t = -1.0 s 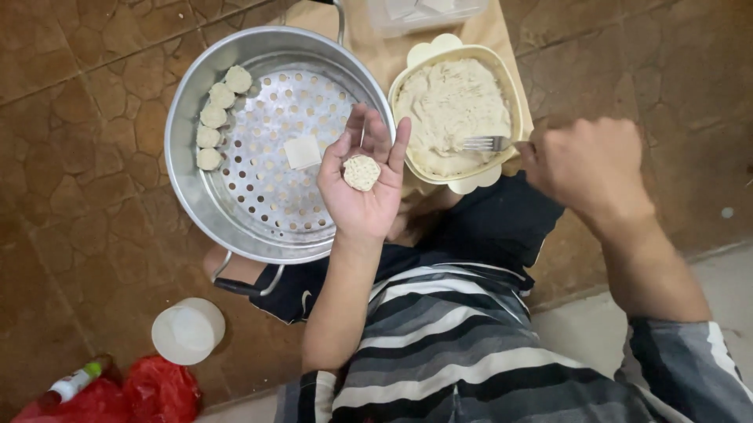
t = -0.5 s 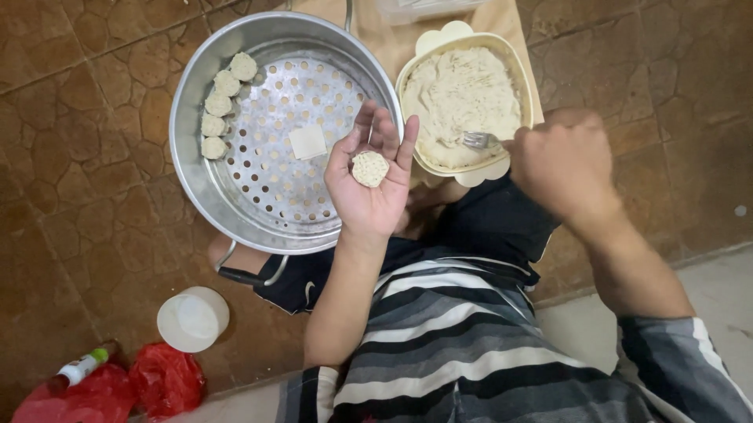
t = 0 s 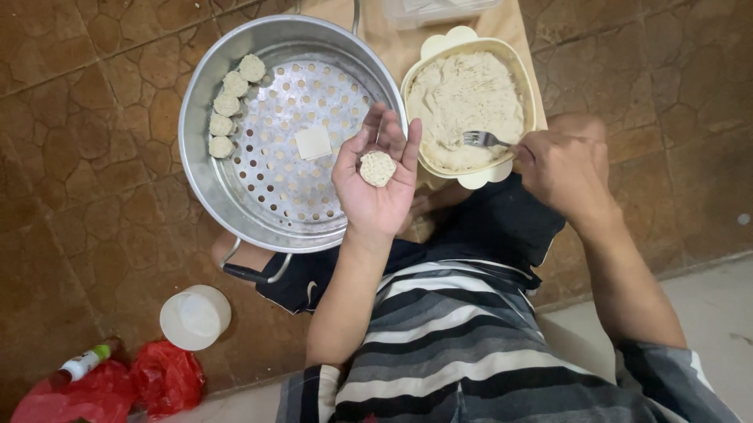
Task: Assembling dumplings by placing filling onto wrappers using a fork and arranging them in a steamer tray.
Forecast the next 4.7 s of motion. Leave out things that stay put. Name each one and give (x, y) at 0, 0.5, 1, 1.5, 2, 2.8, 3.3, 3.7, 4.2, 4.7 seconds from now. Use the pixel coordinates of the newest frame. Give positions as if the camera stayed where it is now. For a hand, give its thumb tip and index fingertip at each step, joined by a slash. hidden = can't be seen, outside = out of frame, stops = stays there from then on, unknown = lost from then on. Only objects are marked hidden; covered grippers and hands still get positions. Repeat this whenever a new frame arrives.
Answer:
metal fork: (501, 142) (498, 141) (507, 140) (527, 139) (443, 159) (436, 174) (446, 182) (463, 179) (469, 184) (468, 184)
round filled dumpling: (376, 168) (375, 169) (379, 164) (385, 163) (382, 169) (377, 172) (374, 174) (374, 175) (375, 179) (370, 183)
left hand: (363, 133)/(374, 106) (362, 134)/(373, 106) (365, 129)/(378, 103) (377, 132)/(386, 103) (383, 138)/(386, 100) (377, 141)/(376, 106) (372, 141)/(369, 111) (371, 139)/(368, 110) (372, 148)/(369, 118) (369, 147)/(364, 119)
right hand: (521, 150)/(528, 153) (518, 143)/(524, 146) (529, 140)/(540, 148) (550, 139)/(552, 145) (494, 170)/(457, 154) (491, 164)/(463, 160) (490, 192)/(457, 177) (504, 180)/(473, 173) (512, 191)/(477, 176) (511, 179)/(477, 174)

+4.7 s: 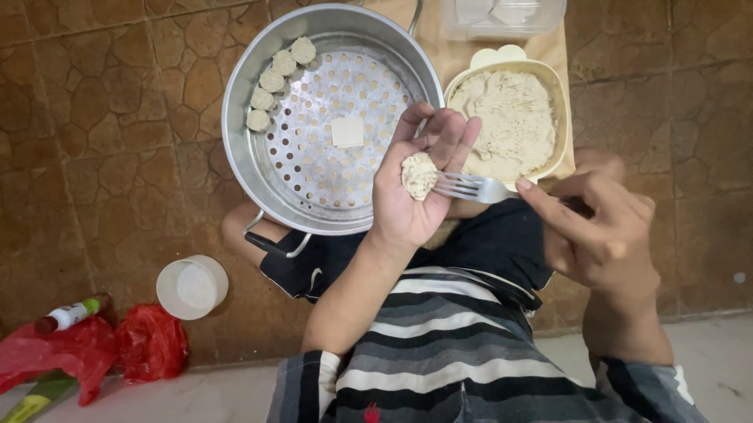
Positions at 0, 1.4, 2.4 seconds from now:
metal fork: (508, 194) (494, 192) (493, 191)
right hand: (551, 196)/(521, 185) (537, 196)/(509, 185) (535, 198)/(506, 184)

